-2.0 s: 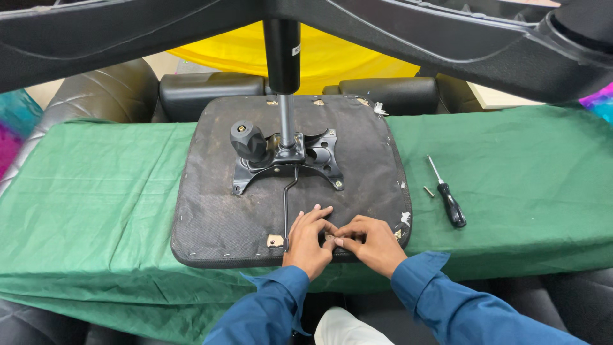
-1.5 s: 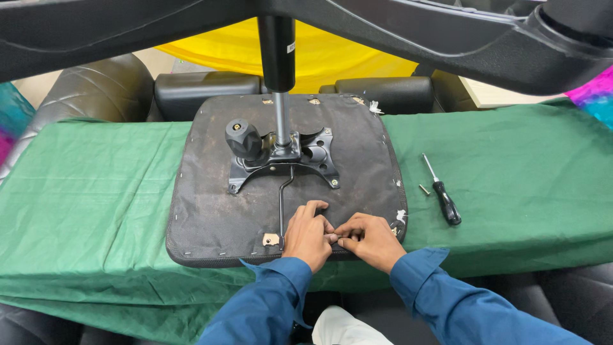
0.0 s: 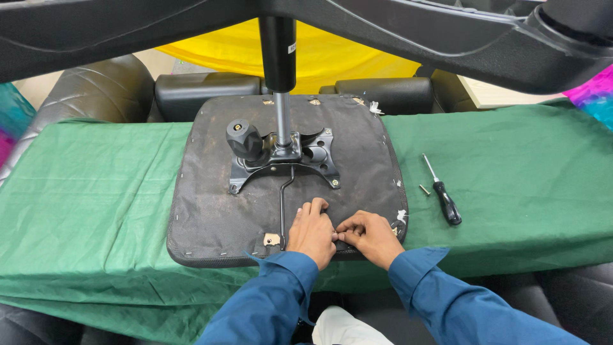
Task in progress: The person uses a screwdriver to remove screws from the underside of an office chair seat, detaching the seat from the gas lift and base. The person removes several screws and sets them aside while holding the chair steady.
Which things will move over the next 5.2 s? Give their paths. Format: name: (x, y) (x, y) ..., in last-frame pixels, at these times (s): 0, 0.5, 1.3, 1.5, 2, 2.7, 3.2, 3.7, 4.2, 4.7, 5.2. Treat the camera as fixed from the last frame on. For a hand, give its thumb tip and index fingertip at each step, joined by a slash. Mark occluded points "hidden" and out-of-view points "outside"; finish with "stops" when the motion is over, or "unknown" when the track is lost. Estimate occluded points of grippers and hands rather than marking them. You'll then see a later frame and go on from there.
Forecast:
small silver screw: (337, 236) (339, 234) (341, 230) (341, 228) (358, 205) (365, 198) (418, 182) (418, 194) stops
left hand: (333, 239)/(328, 231) (335, 237)/(332, 224) (338, 236)/(332, 227) (342, 235)/(335, 230) (353, 203)/(354, 202) (352, 192)/(353, 191) (341, 231)/(332, 198) (343, 235)/(331, 196) stops
right hand: (341, 237)/(341, 230) (342, 236)/(340, 226) (346, 231)/(342, 224) (346, 230)/(342, 225) (362, 190)/(360, 217) (370, 194)/(368, 205) (421, 186)/(420, 181) (421, 191)/(421, 189) (416, 194)/(419, 191) (414, 196)/(421, 189) (435, 207)/(450, 203)

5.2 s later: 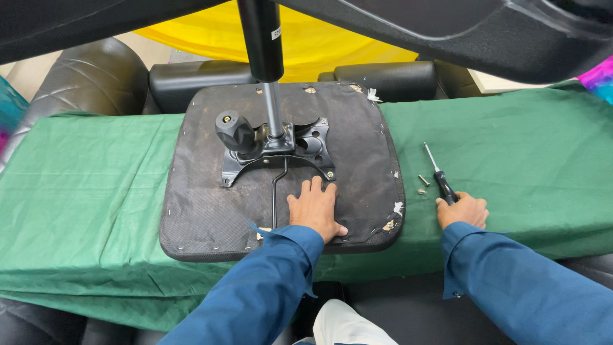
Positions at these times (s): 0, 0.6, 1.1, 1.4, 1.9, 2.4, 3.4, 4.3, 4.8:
black-handled screwdriver: (443, 182) (448, 133) (425, 196) (430, 220) hidden (424, 225) (418, 210) (420, 193) (430, 204)
right hand: (438, 201)/(454, 196) (455, 134)/(458, 136) (435, 137)/(458, 120) (428, 152)/(450, 132) (423, 162)/(444, 144) (428, 168)/(445, 146) (460, 170)/(454, 150) (436, 159)/(446, 151) (439, 169)/(446, 159)

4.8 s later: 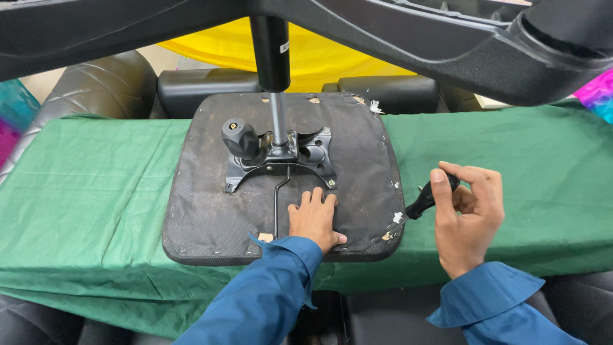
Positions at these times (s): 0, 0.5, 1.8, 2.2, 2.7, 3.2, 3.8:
right hand: (436, 175)/(444, 165) (445, 175)/(440, 161) (450, 180)/(444, 162) (433, 174)/(439, 162) stops

